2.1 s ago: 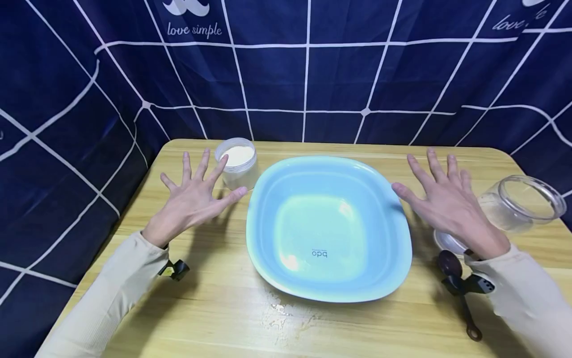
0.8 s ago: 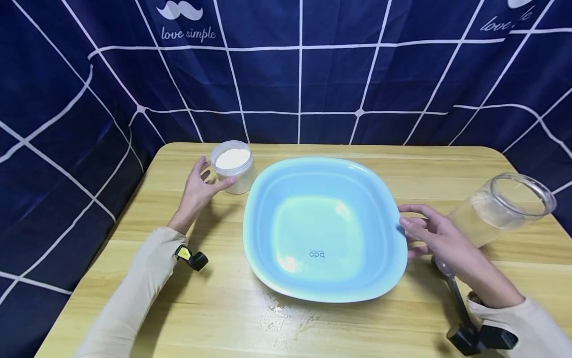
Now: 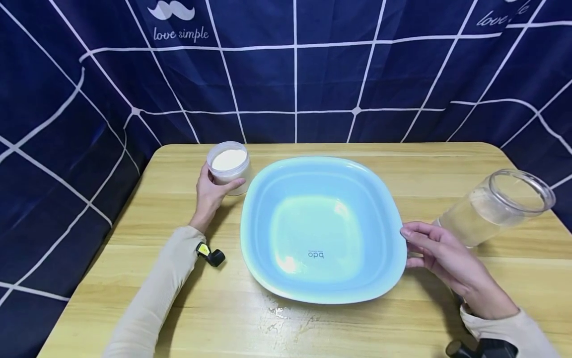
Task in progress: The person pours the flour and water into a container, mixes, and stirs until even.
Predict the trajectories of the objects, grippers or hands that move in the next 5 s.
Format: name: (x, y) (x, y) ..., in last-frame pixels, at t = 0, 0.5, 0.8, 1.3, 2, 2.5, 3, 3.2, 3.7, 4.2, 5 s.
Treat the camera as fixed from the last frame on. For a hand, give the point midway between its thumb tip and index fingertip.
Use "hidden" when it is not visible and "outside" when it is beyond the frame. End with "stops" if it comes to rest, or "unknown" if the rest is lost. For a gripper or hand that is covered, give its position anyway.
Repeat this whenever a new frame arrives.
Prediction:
small plastic jar of flour: (230, 168) (230, 169) (229, 170) (229, 170) (225, 156) (249, 163) (264, 175) (268, 177) (271, 183) (268, 198) (277, 202)
left hand: (236, 168) (235, 167) (236, 167) (237, 167) (232, 153) (256, 163) (271, 176) (275, 178) (284, 185) (284, 199) (297, 210)
right hand: (411, 235) (411, 233) (409, 230) (410, 232) (410, 230) (411, 229) (411, 229) (411, 230) (409, 232) (406, 246) (406, 245)

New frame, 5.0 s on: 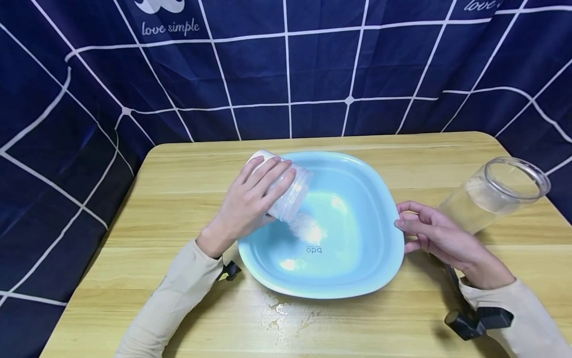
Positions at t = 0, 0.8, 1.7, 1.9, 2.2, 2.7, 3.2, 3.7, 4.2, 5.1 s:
small plastic jar of flour: (279, 187) (282, 188) (278, 193) (277, 194) (274, 191) (259, 176) (231, 169) (197, 171) (192, 183) (198, 190)
left hand: (298, 195) (298, 195) (293, 199) (294, 201) (286, 192) (267, 168) (238, 161) (201, 166) (194, 182) (202, 190)

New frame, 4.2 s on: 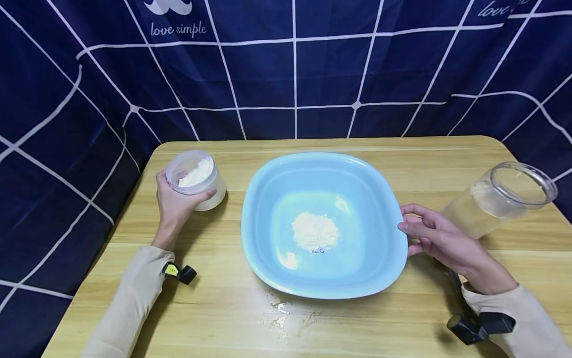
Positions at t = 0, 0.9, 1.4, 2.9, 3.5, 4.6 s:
tall clear water bottle: (490, 203) (490, 203) (490, 203) (490, 203) (491, 212) (425, 191)
left hand: (199, 179) (206, 188) (203, 216) (252, 224) stops
right hand: (410, 223) (407, 228) (411, 228) (513, 240) (500, 199) (428, 179)

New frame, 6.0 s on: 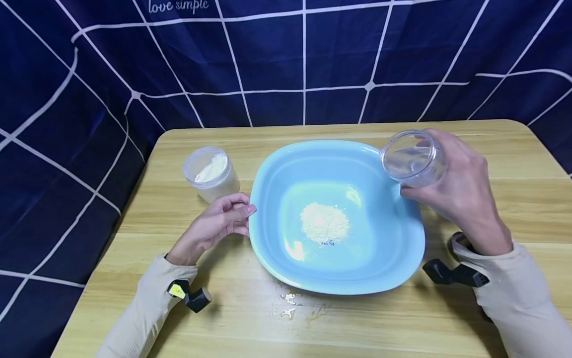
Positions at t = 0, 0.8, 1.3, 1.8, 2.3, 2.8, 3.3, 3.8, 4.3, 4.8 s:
right hand: (423, 162) (416, 162) (412, 164) (412, 164) (412, 164) (414, 160) (409, 158) (407, 160) (408, 164) (408, 165)

